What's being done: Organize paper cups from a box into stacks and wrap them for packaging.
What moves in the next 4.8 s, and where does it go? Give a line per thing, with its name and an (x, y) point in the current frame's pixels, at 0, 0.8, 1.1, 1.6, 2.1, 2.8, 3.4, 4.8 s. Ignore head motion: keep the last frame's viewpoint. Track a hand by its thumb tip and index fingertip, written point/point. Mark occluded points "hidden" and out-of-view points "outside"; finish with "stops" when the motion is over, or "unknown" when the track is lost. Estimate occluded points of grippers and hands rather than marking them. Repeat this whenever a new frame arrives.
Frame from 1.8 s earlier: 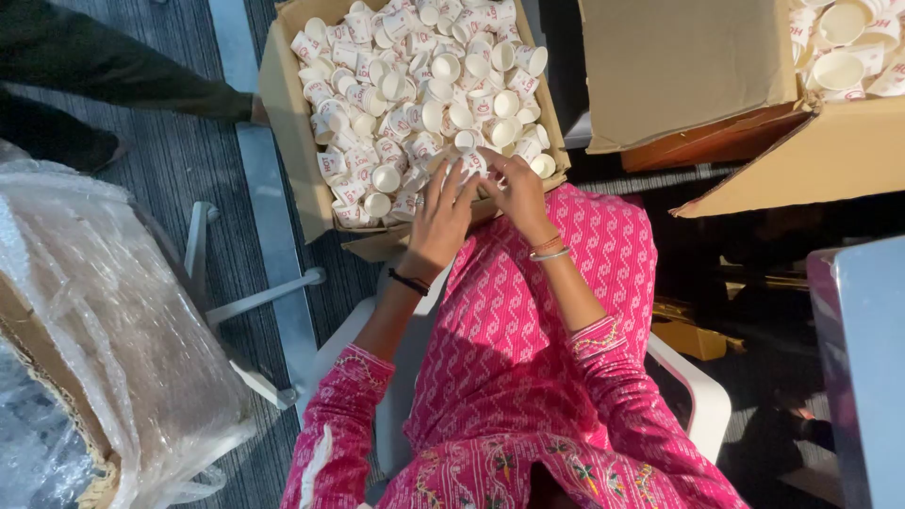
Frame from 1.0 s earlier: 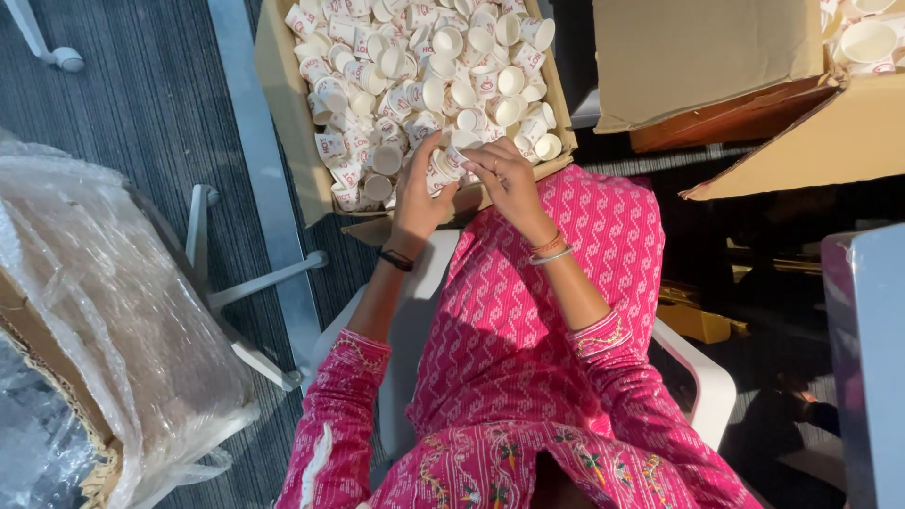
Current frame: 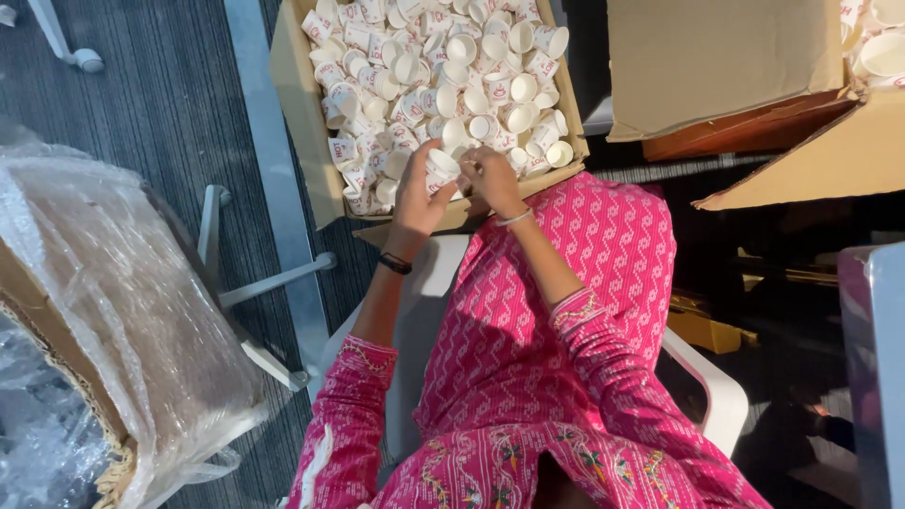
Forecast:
stack of paper cups: (440, 171) (445, 176) (451, 176) (449, 179) (459, 180) (460, 187) (462, 186) (455, 192)
left hand: (453, 183)/(435, 140) (456, 194)/(443, 145) (460, 195)/(449, 150) (460, 199)/(450, 152) (467, 201)/(461, 152) (482, 198)/(466, 168) (483, 196)/(463, 163) (482, 202)/(457, 166)
right hand: (461, 166)/(462, 158) (462, 183)/(461, 181) (513, 139)/(511, 127) (516, 125)/(516, 121) (505, 167)/(509, 163) (506, 171)/(516, 160) (486, 183)/(488, 176) (477, 196)/(471, 189)

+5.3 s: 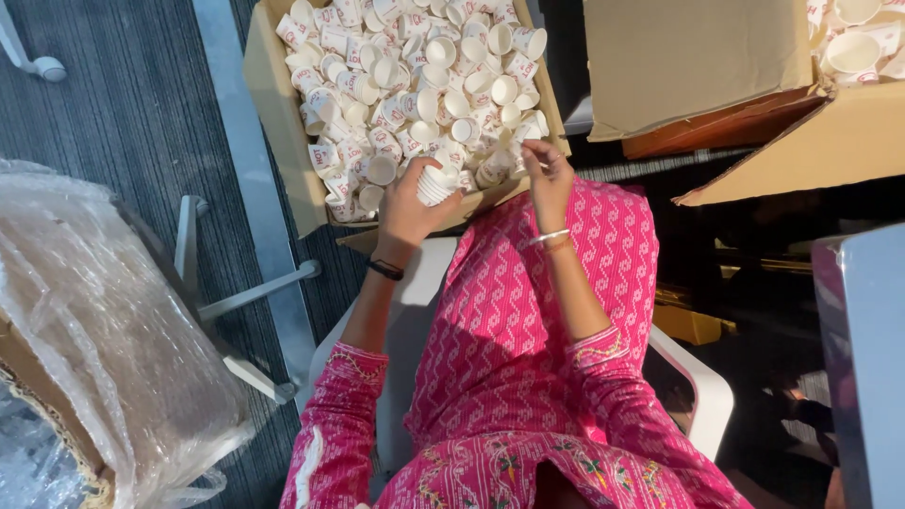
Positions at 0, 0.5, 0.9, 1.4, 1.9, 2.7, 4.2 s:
right hand: (526, 150)/(526, 143) (502, 160)/(521, 126) (491, 160)/(502, 140) (482, 168)/(487, 146) (461, 199)/(450, 168) (512, 138)/(516, 136) (451, 189)/(446, 189)

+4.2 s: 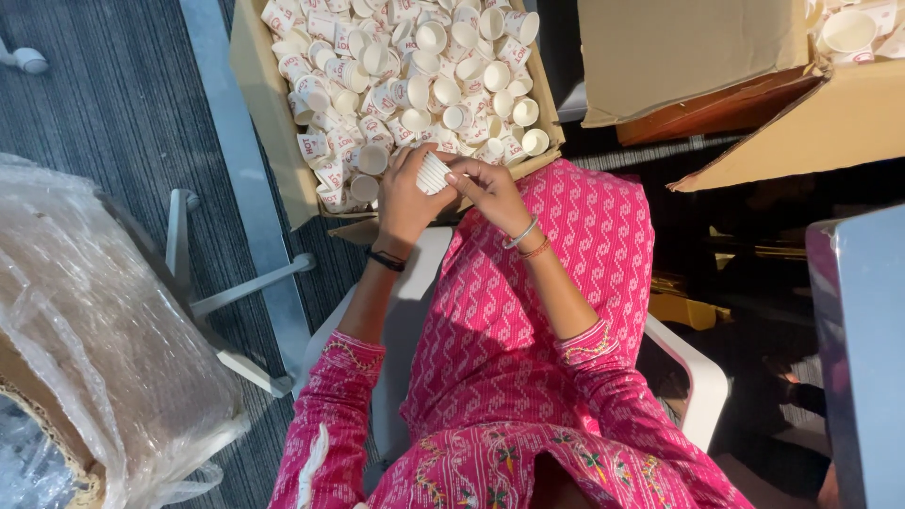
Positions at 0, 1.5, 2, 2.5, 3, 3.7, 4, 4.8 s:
stack of paper cups: (433, 174) (419, 169) (421, 170) (411, 161) (412, 170) stops
small white paper cup: hidden (464, 120) (438, 147) hidden hidden hidden hidden hidden
left hand: (452, 183)/(434, 146) (440, 172)/(417, 134) (445, 176)/(418, 135) (430, 164)/(404, 125) (428, 177)/(407, 135) (436, 183)/(419, 140) (431, 179)/(413, 142) (434, 173)/(413, 125)
right hand: (450, 177)/(446, 178) (458, 140)/(471, 105) (445, 165)/(448, 127) (445, 161)/(434, 127) (437, 162)/(448, 129) (446, 164)/(435, 111) (476, 166)/(482, 154) (458, 130)/(483, 90)

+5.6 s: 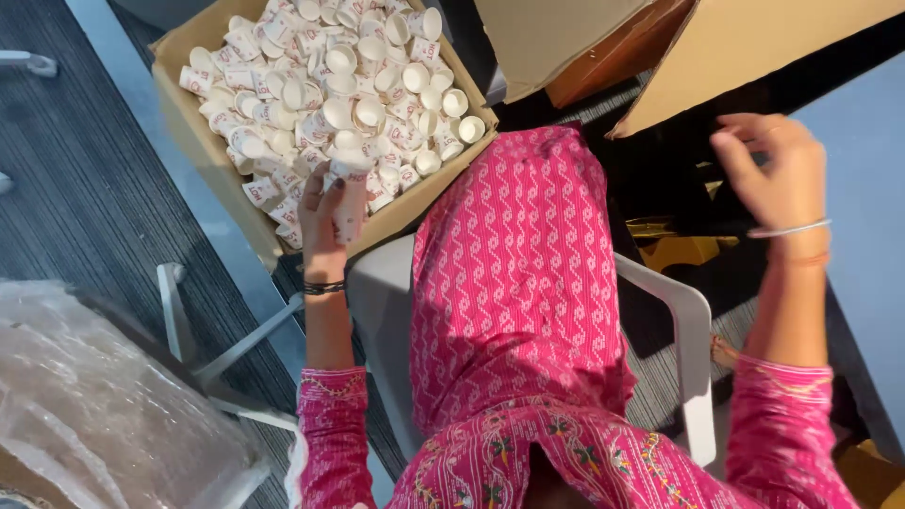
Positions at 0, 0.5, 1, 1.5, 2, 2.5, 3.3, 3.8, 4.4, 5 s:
stack of paper cups: (346, 198) (347, 216) (352, 149) (427, 86) (512, 106) (592, 53) outside outside outside outside
left hand: (339, 182)/(336, 162) (333, 218)/(331, 185) (338, 149)/(305, 102) (415, 74)/(401, 27) (498, 89)/(501, 55) (586, 22)/outside outside outside outside outside
right hand: (720, 135)/(727, 125) (801, 98)/(816, 127) (798, 124)/(810, 140) (805, 137)/(815, 157) (823, 134)/(824, 148) (827, 38)/(824, 49) outside outside outside outside

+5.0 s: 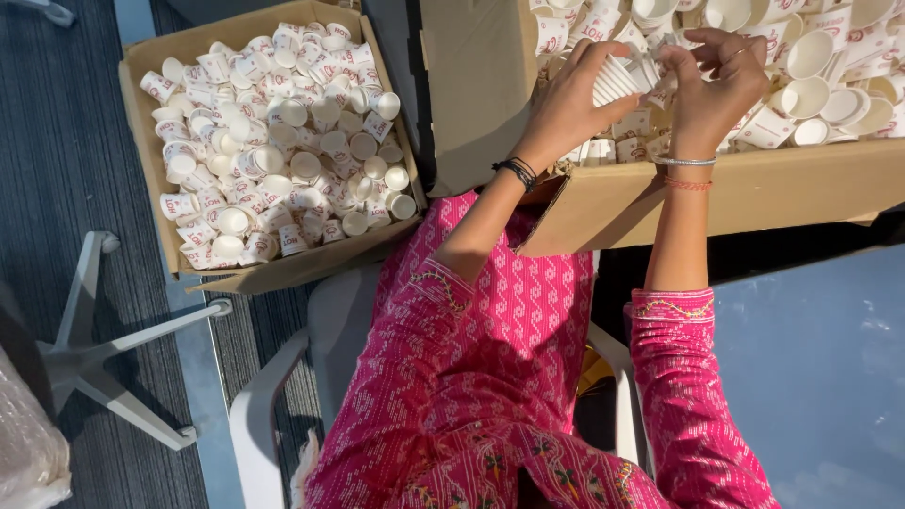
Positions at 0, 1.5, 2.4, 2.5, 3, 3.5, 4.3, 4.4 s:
white paper cup with red print: hidden (666, 47) (650, 52) (624, 57) hidden hidden hidden hidden
left hand: (633, 99)/(622, 48) (633, 96)/(614, 55) (640, 101)/(621, 44) (642, 101)/(620, 30) (634, 83)/(628, 36) (641, 94)/(630, 54) (632, 82)/(622, 18) (631, 84)/(609, 8)
right hand: (673, 47)/(693, 33) (650, 79)/(682, 29) (661, 56)/(671, 32) (651, 60)/(646, 38) (575, 153)/(593, 123) (703, 39)/(714, 30) (644, 103)/(659, 80) (649, 103)/(661, 81)

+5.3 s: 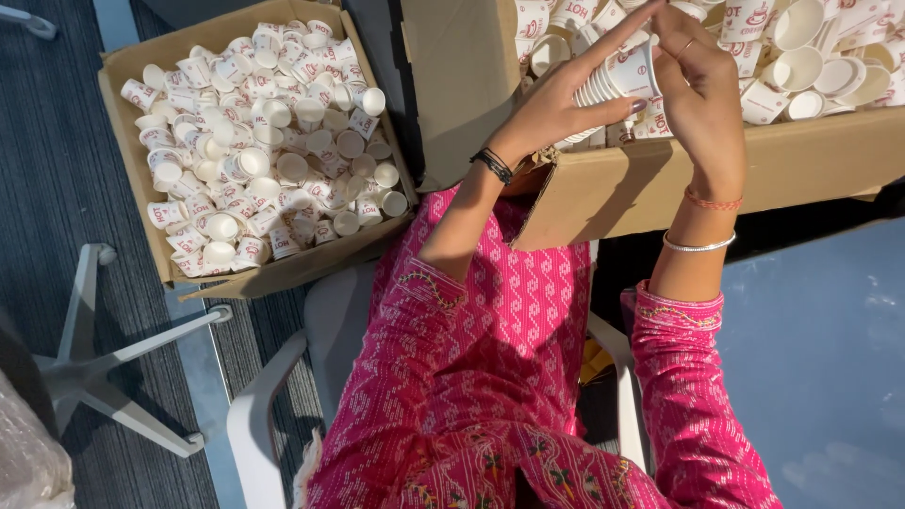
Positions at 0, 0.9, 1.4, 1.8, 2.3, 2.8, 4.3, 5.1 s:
stack of paper cups: (605, 88) (583, 73) (595, 80) (599, 74) (598, 71) (602, 86) (614, 74) (607, 64)
white paper cup with red print: hidden (664, 94) (648, 30) hidden hidden hidden hidden hidden
left hand: (631, 103)/(630, 12) (613, 61)/(604, 27) (625, 79)/(628, 5) (620, 73)/outside (626, 70)/(629, 18) (636, 93)/(637, 11) (634, 89)/(640, 13) (623, 74)/outside
right hand: (659, 48)/(645, 21) (643, 104)/(689, 77) (649, 37)/outside (658, 46)/(634, 30) (636, 126)/(671, 85) (645, 65)/outside (673, 31)/outside (692, 9)/(660, 8)

